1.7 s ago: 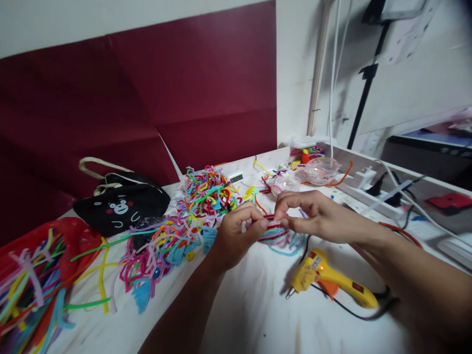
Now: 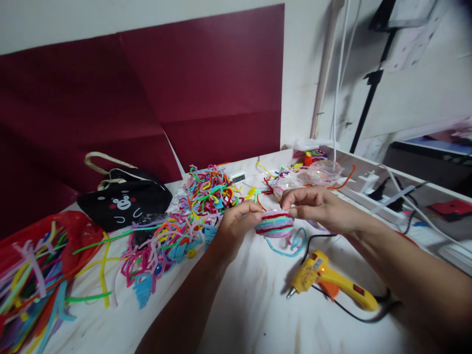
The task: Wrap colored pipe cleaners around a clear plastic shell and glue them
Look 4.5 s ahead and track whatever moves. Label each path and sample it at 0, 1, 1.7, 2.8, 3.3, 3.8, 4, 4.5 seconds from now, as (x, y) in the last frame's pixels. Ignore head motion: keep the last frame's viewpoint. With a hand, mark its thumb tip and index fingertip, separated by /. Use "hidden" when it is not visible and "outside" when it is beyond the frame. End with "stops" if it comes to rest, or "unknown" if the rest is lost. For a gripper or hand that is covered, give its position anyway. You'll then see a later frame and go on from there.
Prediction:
plastic shell wrapped in striped pipe cleaners: (274, 224) (272, 218) (268, 217) (273, 230) (258, 210) (251, 207) (259, 211) (271, 225)
left hand: (263, 215)/(262, 221) (259, 209)/(255, 212) (255, 205)/(252, 211) (279, 223)/(273, 225) (256, 203)/(246, 204) (247, 199)/(237, 201) (254, 205)/(244, 205) (268, 216)/(257, 216)
right hand: (281, 216)/(285, 217) (285, 209)/(287, 210) (287, 213)/(280, 205) (267, 231)/(275, 218) (298, 226)/(300, 233) (325, 279)/(329, 283) (316, 252)/(304, 242) (289, 226)/(269, 218)

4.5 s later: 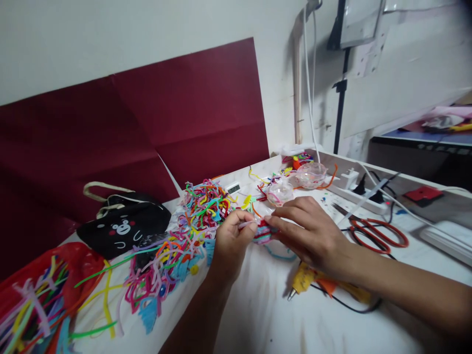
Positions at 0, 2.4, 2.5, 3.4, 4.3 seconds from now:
yellow hot glue gun: (319, 275) (311, 203) (309, 204) (314, 215) (316, 222)
left hand: (259, 224)/(250, 225) (256, 217)/(248, 222) (257, 218)/(251, 223) (265, 221)/(257, 226) (267, 224)/(260, 229)
right hand: (277, 231)/(259, 226) (299, 223)/(308, 222) (298, 222)/(302, 221) (305, 233)/(307, 224) (311, 238)/(308, 235)

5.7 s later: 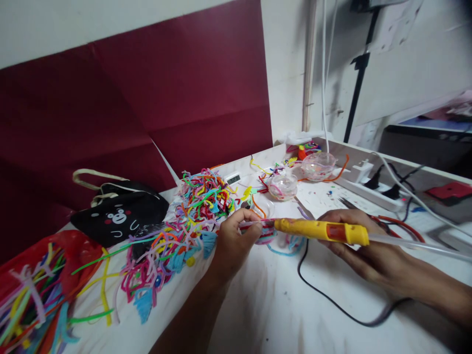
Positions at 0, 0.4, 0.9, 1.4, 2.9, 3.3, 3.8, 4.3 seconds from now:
plastic shell wrapped in striped pipe cleaners: (265, 232) (264, 231) (257, 225) (263, 229) (267, 239) (269, 242) (273, 246) (275, 247)
yellow hot glue gun: (326, 231) (329, 219) (313, 259) (314, 284) stops
left hand: (260, 225)/(258, 227) (257, 223)/(254, 226) (251, 219)/(246, 221) (253, 224)/(251, 225) (262, 229)/(260, 229) (265, 228)/(264, 229) (272, 232)/(265, 239) (271, 230)/(264, 240)
right hand: (324, 245)/(315, 228) (319, 237)/(317, 229) (324, 280)/(318, 266) (287, 236)/(278, 226) (268, 230)/(272, 234) (271, 235)/(277, 234) (275, 236)/(279, 236) (279, 238)/(281, 237)

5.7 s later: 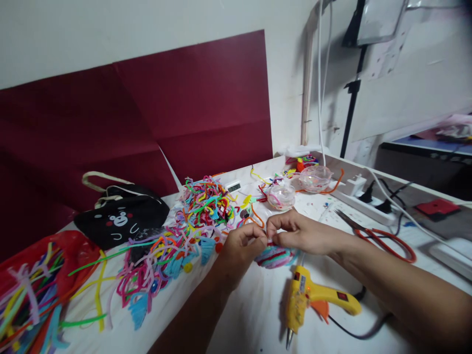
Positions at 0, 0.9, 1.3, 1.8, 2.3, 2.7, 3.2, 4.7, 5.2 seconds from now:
plastic shell wrapped in striped pipe cleaners: (273, 256) (263, 241) (262, 237) (263, 236) (264, 238) (264, 238) (264, 238) (261, 218) (259, 219)
left hand: (275, 239)/(261, 247) (263, 224)/(252, 231) (259, 217)/(251, 228) (260, 219)/(253, 229) (260, 223)/(255, 231) (260, 222)/(254, 230) (260, 225)/(254, 232) (249, 211)/(244, 216) (245, 210)/(241, 214)
right hand: (274, 245)/(274, 244) (258, 229)/(262, 227) (260, 229)/(258, 224) (264, 227)/(261, 226) (263, 225)/(263, 226) (266, 225)/(263, 225) (266, 227)/(263, 228) (271, 209)/(270, 205) (268, 210)/(267, 208)

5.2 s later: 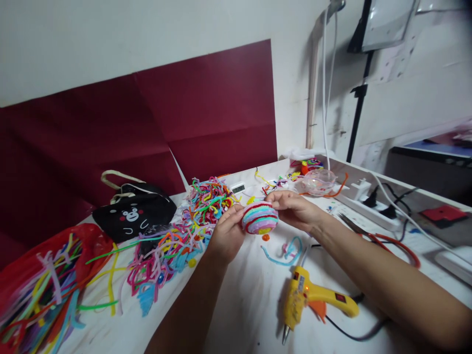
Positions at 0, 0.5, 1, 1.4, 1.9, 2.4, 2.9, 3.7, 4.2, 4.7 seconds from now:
left hand: (247, 209)/(243, 213) (247, 211)/(244, 212) (245, 208)/(243, 212) (259, 216)/(251, 222) (243, 202)/(246, 207) (252, 210)/(251, 205) (257, 210)/(254, 217) (259, 213)/(253, 217) (253, 207)/(246, 212) (252, 207)/(244, 210)
right hand: (268, 210)/(268, 208) (268, 212)/(268, 207) (268, 212)/(267, 211) (266, 214)/(261, 210) (267, 208)/(268, 212) (270, 205)/(269, 207) (270, 210)/(269, 212) (264, 211)/(265, 208) (315, 298)/(309, 289) unknown

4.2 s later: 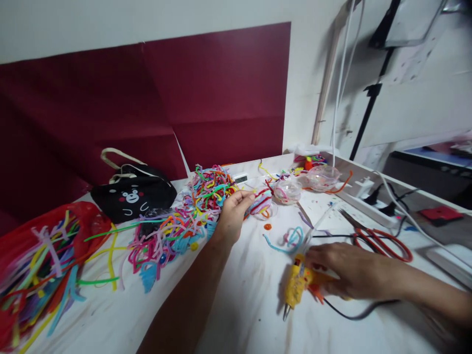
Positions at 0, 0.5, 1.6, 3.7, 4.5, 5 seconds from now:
plastic shell wrapped in striped pipe cleaners: (259, 205) (259, 203) (267, 203) (272, 209) stops
yellow hot glue gun: (305, 277) hidden (323, 210) hidden hidden hidden
left hand: (263, 194)/(253, 199) (260, 194)/(252, 197) (266, 199)/(262, 203) (271, 206)/(270, 209) stops

